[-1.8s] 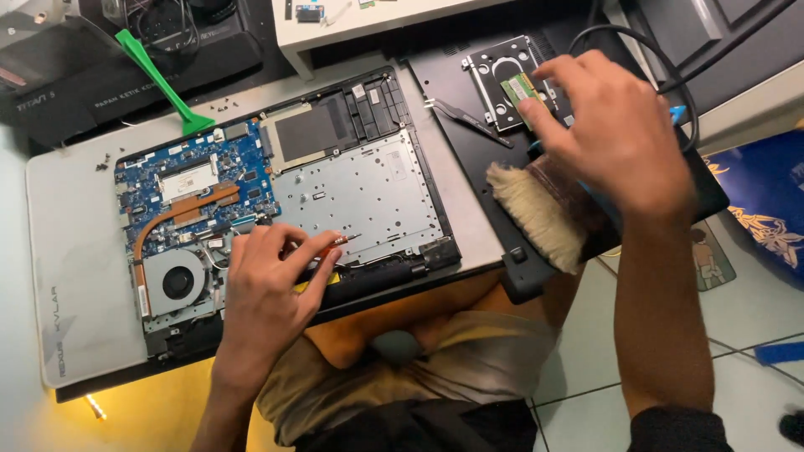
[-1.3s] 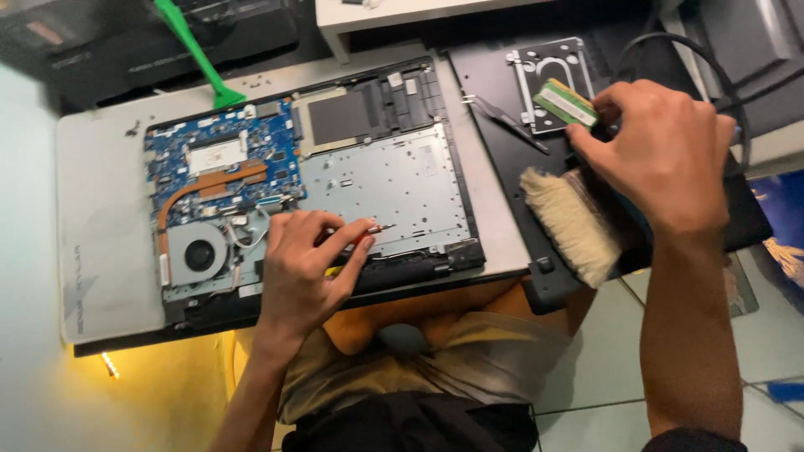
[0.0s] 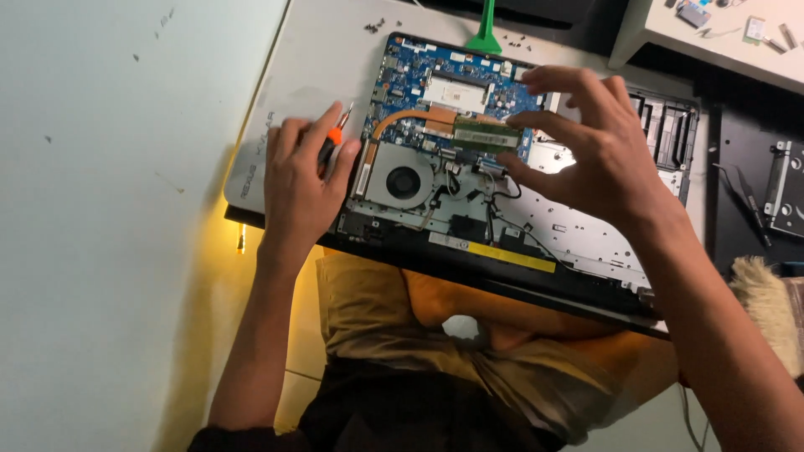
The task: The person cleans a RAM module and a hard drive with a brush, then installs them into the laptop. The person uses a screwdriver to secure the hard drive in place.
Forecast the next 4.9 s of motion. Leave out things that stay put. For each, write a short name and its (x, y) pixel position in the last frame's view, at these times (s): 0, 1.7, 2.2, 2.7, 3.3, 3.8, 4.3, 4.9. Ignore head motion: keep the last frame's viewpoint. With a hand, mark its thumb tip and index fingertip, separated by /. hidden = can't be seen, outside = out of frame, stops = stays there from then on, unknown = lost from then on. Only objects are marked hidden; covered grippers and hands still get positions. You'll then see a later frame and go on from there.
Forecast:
orange and black screwdriver: (330, 144) (337, 182) stops
green RAM module: (486, 136) outside (445, 1) outside (451, 2) outside stops
blue-handled paintbrush: (769, 308) hidden (612, 58) outside outside outside (514, 5) outside
left hand: (353, 143)/(341, 107) (443, 37)/outside (472, 48)/outside (450, 25)/outside (468, 31)/outside (480, 35)/outside (486, 25)/outside (478, 36)/outside

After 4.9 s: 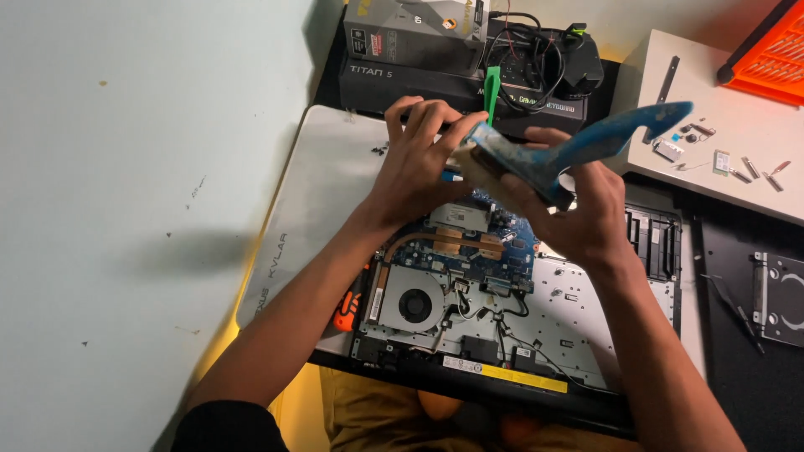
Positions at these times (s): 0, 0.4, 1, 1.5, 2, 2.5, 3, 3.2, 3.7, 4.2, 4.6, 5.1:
green RAM module: (476, 158) (477, 161) (475, 163) (474, 153) (466, 165) (472, 159) (471, 143) (470, 137) (469, 153) (475, 159) (469, 168) (463, 160)
blue-handled paintbrush: (546, 157) (552, 160) (526, 172) (548, 159) (542, 170) (568, 169) (529, 169) (552, 174) (539, 159) (559, 162) (545, 169) (586, 147)
right hand: (515, 175)/(532, 139) (520, 168)/(544, 139) (515, 181)/(525, 159) (519, 167)/(543, 145) (518, 176)/(536, 157) (526, 174)/(551, 155) (510, 185)/(530, 165) (516, 188)/(536, 165) (526, 171)/(540, 157) (525, 164)/(546, 148) (507, 178)/(528, 156) (551, 163)/(590, 135)

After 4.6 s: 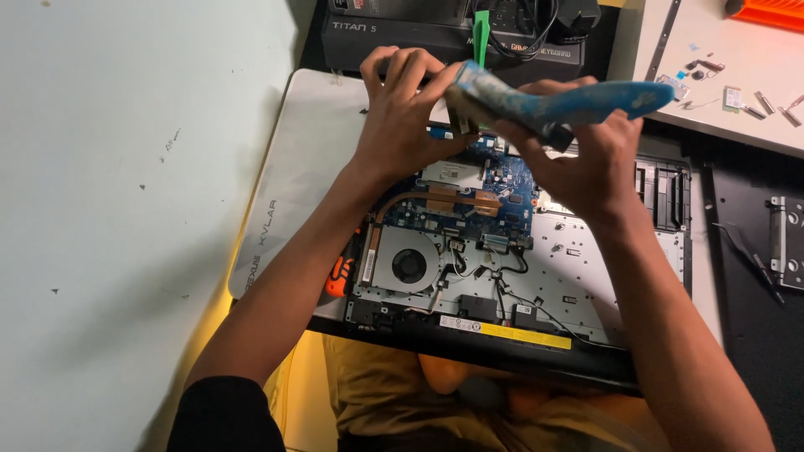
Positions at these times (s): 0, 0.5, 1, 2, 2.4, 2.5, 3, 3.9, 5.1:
green RAM module: (461, 118) (452, 106) (441, 91) (465, 95) (460, 114) (468, 98) (474, 107) (467, 81) (447, 47)
blue-handled paintbrush: (540, 107) (582, 71) (577, 78) (584, 73) (572, 83) (600, 67) (572, 85) (572, 100) (530, 128)
left hand: (473, 131)/(470, 67) (466, 115)/(465, 39) (443, 109)/(473, 50) (466, 137)/(485, 52) (460, 150)/(483, 63) (461, 151)/(483, 62) (474, 151)/(488, 56) (479, 143)/(472, 39) (443, 113)/(456, 31)
right hand: (500, 121)/(520, 93) (545, 94)/(585, 56) (542, 107)/(565, 68) (561, 85)/(588, 58) (567, 92)/(574, 72) (589, 74)/(607, 55) (570, 89)/(573, 75) (568, 100)/(568, 81) (497, 146)/(523, 105)

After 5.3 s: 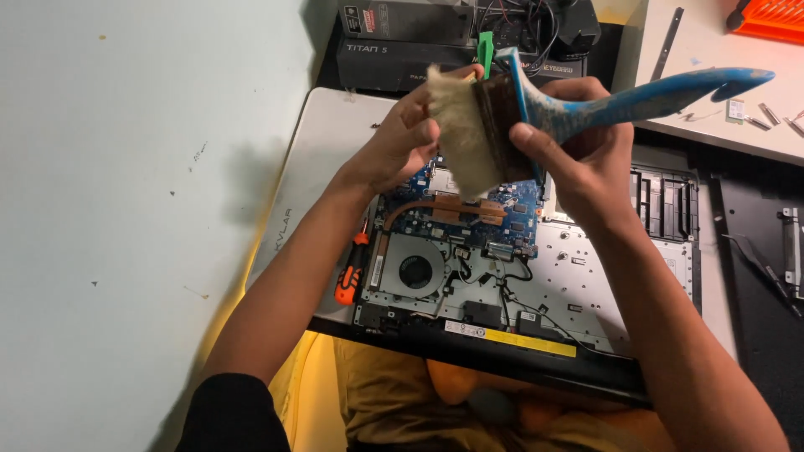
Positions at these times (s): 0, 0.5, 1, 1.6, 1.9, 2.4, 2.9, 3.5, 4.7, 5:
green RAM module: (445, 71) (434, 77) (471, 110) (464, 108) (460, 107) (461, 111) (487, 141) (530, 202) (500, 133) (504, 147)
blue-handled paintbrush: (553, 116) (524, 149) (570, 104) (550, 112) (552, 110) (560, 97) (795, 229) (798, 374) (788, 374) (788, 374)
left hand: (436, 132)/(469, 72) (426, 114)/(456, 51) (474, 163)/(479, 70) (472, 149)/(467, 65) (471, 153)/(467, 68) (468, 157)/(465, 74) (486, 185)/(498, 112) (517, 226)/(558, 172) (438, 66)/(453, 83) (405, 73)/(375, 103)
right hand: (524, 141)/(542, 105) (493, 172)/(504, 138) (561, 100)/(565, 97) (542, 119)/(545, 106) (542, 113)/(548, 106) (542, 107)/(545, 98) (781, 227)/(790, 211) (803, 377)/outside (519, 146)/(508, 143) (518, 152)/(513, 148)

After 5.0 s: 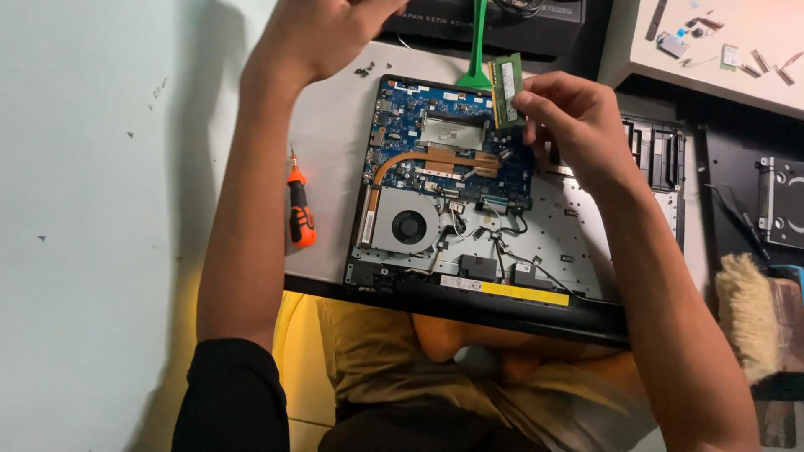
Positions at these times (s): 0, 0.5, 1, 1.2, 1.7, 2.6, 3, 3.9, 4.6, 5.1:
green RAM module: (506, 92) (498, 109) (455, 126) (455, 127) (454, 130) (460, 131) (461, 133) (462, 135) (460, 135) (463, 130)
left hand: outside/(359, 34) (358, 129)/(328, 141) (426, 141)/(426, 120) (428, 141)/(431, 121) (432, 145)/(432, 125) (434, 138)/(433, 123) (431, 142)/(428, 129) (428, 143)/(421, 132) (440, 147)/(439, 112) (421, 16)/(414, 21)
right hand: (522, 97)/(515, 93) (510, 118)/(509, 109) (470, 134)/(462, 133) (469, 138)/(462, 136) (472, 141)/(461, 137) (470, 148)/(470, 125) (468, 152)/(473, 127) (470, 149)/(475, 126) (468, 153)/(475, 129) (480, 141)/(483, 122)

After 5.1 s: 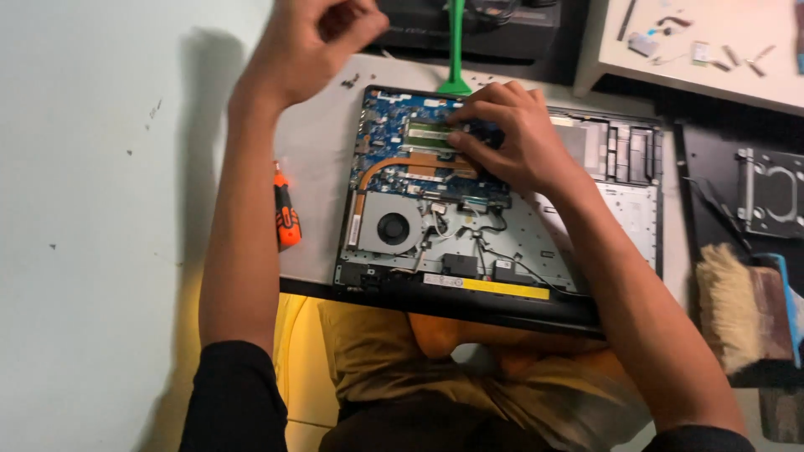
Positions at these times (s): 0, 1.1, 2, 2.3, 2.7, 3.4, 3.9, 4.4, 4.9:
orange and black screwdriver: (285, 207) outside outside (708, 168) (637, 133) (589, 146) (628, 145) (637, 183) (637, 180)
green RAM module: (430, 134) (413, 126) (413, 126) (413, 126) (413, 126) (413, 126) (413, 126) (413, 126) hidden
hard drive in metal caddy: (771, 192) (771, 192) (721, 178) (604, 117) (530, 119) (547, 152) (564, 138) (552, 140) (513, 122)
left hand: (376, 28)/(370, 34) (722, 281)/(699, 269) (576, 314)/(578, 311) (627, 178)/(613, 144) (521, 99)/(542, 91) (526, 104)/(543, 144) (538, 138)/(546, 111) (527, 119)/(549, 106) (497, 85)/(524, 69)
right hand: (447, 145)/(450, 126) (711, 274)/(710, 238) (698, 197)/(754, 215) (624, 152)/(639, 155) (572, 159)/(599, 103) (563, 192)/(560, 109) (552, 182)/(600, 100) (559, 189)/(634, 93) (562, 190)/(601, 102)

